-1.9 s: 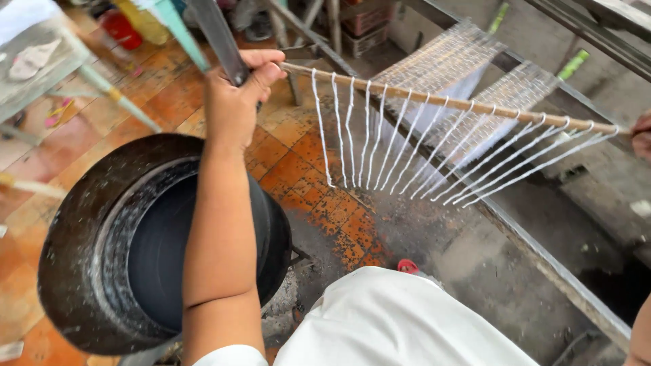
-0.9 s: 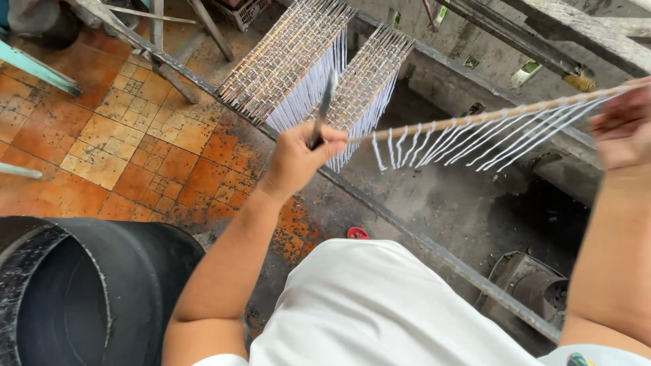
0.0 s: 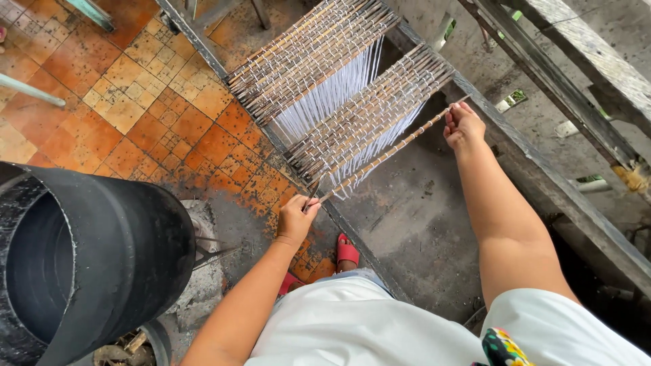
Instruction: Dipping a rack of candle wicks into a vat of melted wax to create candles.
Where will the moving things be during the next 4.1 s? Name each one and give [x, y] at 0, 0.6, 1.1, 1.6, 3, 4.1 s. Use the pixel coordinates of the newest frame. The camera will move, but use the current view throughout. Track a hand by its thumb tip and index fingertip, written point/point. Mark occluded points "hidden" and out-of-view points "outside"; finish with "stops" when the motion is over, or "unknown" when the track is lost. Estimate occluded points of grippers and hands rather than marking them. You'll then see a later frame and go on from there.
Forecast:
knife with dark handle: [312, 194] [309, 190] [307, 185] [292, 191] [135, 319] outside
left hand: [319, 205]/[316, 202] [319, 201]/[312, 199] [319, 201]/[310, 201] [313, 199]/[302, 200] [156, 337]/[161, 324] [12, 141]/[27, 129]
right hand: [454, 104]/[463, 102] [445, 95]/[453, 93] [445, 96]/[452, 93] [464, 97]/[467, 94] outside [106, 145]/[105, 144]

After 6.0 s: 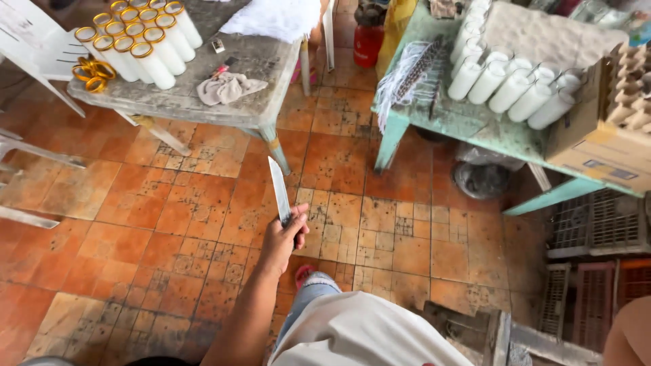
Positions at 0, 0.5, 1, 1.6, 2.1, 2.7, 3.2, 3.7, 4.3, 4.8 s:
knife with dark handle: [281, 197] [301, 131] [269, 69] [263, 87] [257, 97] hidden hidden hidden hidden hidden
left hand: [303, 215]/[305, 208] [318, 148]/[320, 145] [281, 83]/[285, 84] [263, 100]/[256, 92] [260, 103]/[252, 94] [387, 90]/[389, 94] [386, 79]/[386, 81] [396, 91]/[397, 89] stops

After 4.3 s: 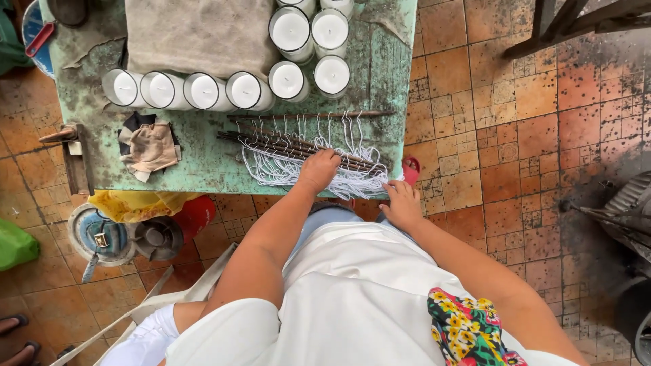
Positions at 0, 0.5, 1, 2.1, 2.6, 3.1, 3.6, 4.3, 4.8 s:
bundle of dark rods with white wicks: [305, 151] [308, 152] [310, 143] [304, 138] [303, 138] [302, 141] [304, 140] [304, 141] [308, 150]
left hand: [337, 166]/[335, 164] [337, 167]/[336, 162] [339, 150]/[336, 151] [214, 144]/[210, 138] [218, 142]/[219, 144] [220, 142]/[220, 145] [222, 141]/[221, 138] [225, 141]/[223, 141] [230, 150]/[228, 152]
right hand: [380, 206]/[383, 186] [390, 190]/[392, 188] [385, 173]/[387, 167] [394, 138]/[399, 134] [392, 130]/[393, 132] [393, 133]/[395, 135] [394, 135]/[396, 135] [395, 132]/[396, 134] [398, 136]/[400, 138]

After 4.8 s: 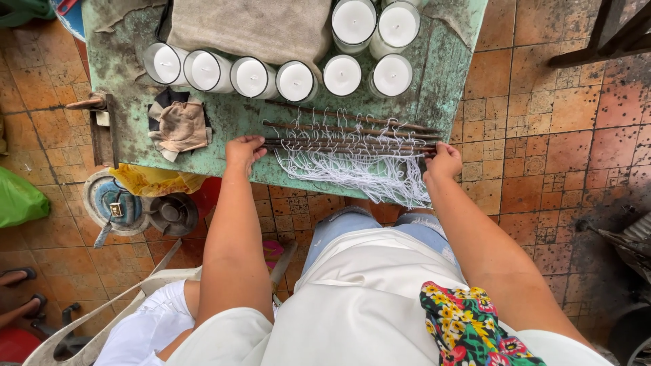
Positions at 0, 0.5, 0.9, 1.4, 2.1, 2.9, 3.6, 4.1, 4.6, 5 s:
bundle of dark rods with white wicks: [348, 147] [351, 175] [378, 200] [435, 235] [592, 300] outside outside outside outside outside
left hand: [264, 137]/[261, 138] [261, 180]/[256, 179] [269, 211]/[267, 201] [293, 239]/[295, 226] [330, 275]/[334, 258] outside outside outside outside outside
right hand: [440, 142]/[442, 144] [452, 158]/[456, 157] [497, 179]/[499, 172] [584, 228]/[589, 218] outside outside outside outside outside outside

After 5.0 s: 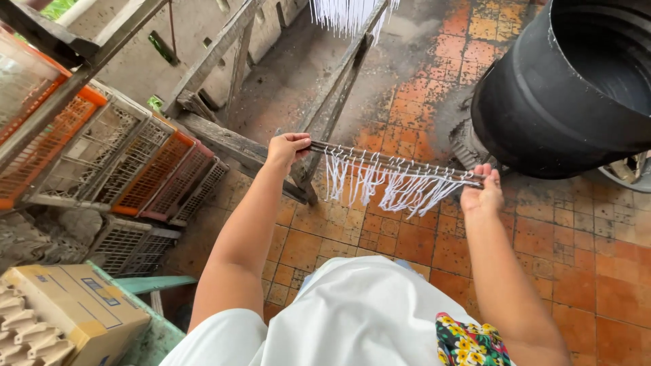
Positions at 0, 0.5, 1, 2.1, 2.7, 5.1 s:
bundle of dark rods with white wicks: [392, 165] [381, 143] [369, 137] [368, 142] [371, 144] outside
left hand: [312, 139]/[308, 135] [306, 120]/[303, 116] [301, 113]/[298, 108] [314, 207]/[308, 208] [293, 108]/[288, 103] outside
right hand: [496, 176]/[496, 170] [471, 156]/[472, 151] [452, 151]/[454, 147] [450, 152]/[452, 148] [453, 155]/[455, 150] outside

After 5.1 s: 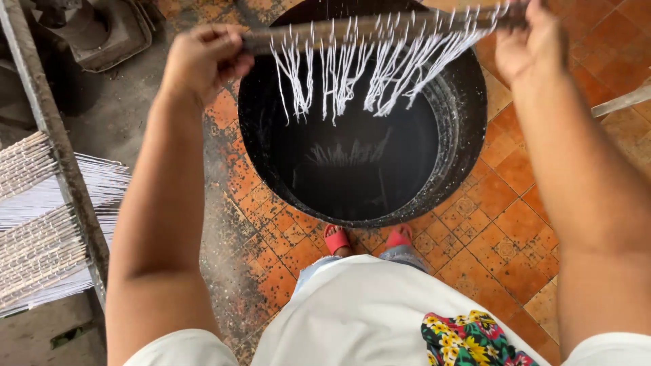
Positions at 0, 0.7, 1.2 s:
bundle of dark rods with white wicks: [381, 28] [354, 107] [350, 115]
left hand: [238, 41]/[238, 39] [276, 108]/[281, 108] [279, 116]/[283, 115]
right hand: [526, 11]/outside [442, 94]/[440, 89] [422, 101]/[421, 98]

